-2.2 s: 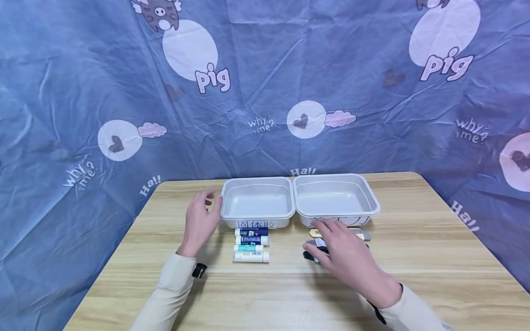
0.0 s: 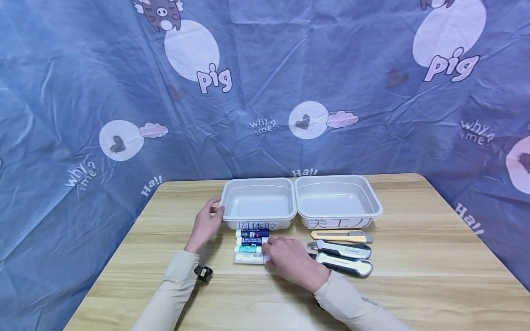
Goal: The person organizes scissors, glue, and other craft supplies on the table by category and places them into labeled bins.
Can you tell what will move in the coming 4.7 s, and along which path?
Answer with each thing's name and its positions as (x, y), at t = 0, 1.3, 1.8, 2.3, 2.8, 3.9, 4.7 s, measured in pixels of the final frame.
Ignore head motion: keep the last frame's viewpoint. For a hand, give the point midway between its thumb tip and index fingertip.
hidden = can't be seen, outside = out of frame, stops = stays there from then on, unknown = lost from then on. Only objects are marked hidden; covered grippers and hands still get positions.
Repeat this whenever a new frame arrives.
white glue stick: (253, 258) (253, 256) (252, 245) (251, 230) (256, 219) (263, 212) (276, 211)
right hand: (272, 262) (270, 257) (268, 246) (268, 231) (273, 221) (279, 216) (279, 215)

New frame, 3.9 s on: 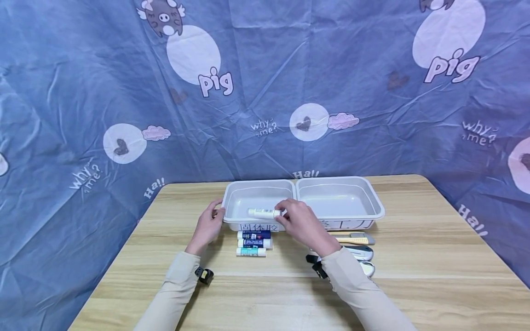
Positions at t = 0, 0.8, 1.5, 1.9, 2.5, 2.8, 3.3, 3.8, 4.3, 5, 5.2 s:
white glue stick: (264, 213) (277, 212) (275, 208) stops
right hand: (280, 217) (280, 216) (282, 216) (293, 214) (328, 229) (341, 239) (354, 257) (360, 269) (362, 272) (361, 276) (361, 276)

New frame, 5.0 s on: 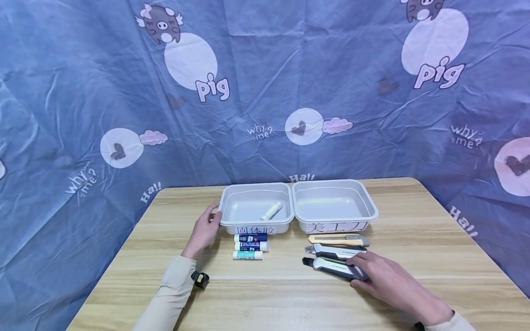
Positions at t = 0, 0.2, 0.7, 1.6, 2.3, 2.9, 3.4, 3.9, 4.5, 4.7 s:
white and gray utility knife with black tip: (335, 268) (334, 268) (334, 266) (333, 249) (331, 224) (328, 211) (325, 205) (325, 206) (328, 212) (326, 214)
right hand: (356, 277) (356, 277) (356, 274) (355, 257) (353, 233) (347, 218) (344, 212) stops

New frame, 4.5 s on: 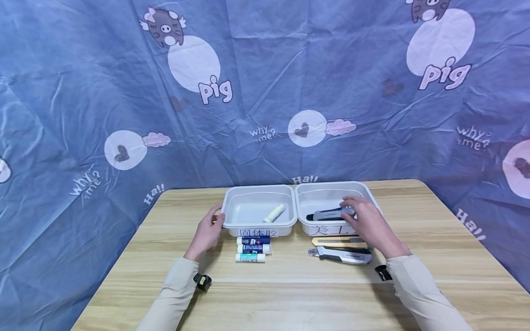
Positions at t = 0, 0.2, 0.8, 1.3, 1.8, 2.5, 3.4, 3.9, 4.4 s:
right hand: (348, 211) (348, 211) (341, 211) (325, 211) (300, 224) (263, 243) (257, 260) (259, 264) (259, 266)

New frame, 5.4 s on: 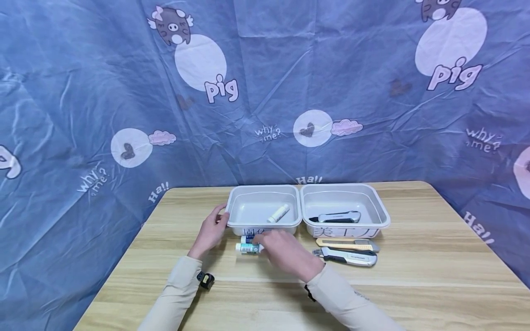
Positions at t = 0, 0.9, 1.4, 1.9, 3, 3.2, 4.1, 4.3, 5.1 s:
teal and white glue stick: (251, 247) (259, 231) (264, 221) (270, 215) (277, 212) (279, 213) (285, 216) stops
right hand: (262, 251) (271, 235) (275, 227) (281, 220) (291, 215) (292, 216) (295, 221) (301, 224) (339, 240)

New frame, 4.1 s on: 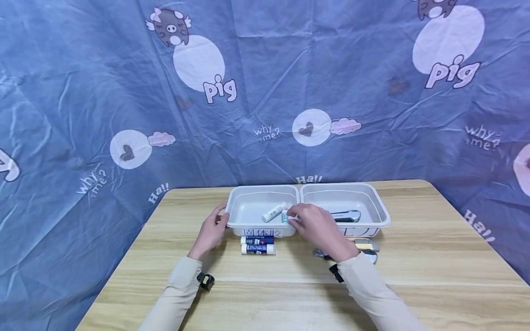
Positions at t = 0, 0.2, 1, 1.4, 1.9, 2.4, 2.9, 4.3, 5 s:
white and black utility knife with metal tip: (346, 256) (346, 256) (346, 256) (346, 256) (346, 256) (344, 259) (344, 259) (343, 245) (345, 235)
right hand: (294, 221) (300, 224) (338, 239) (351, 250) (353, 259) (354, 268) (353, 268) (353, 250) (355, 239)

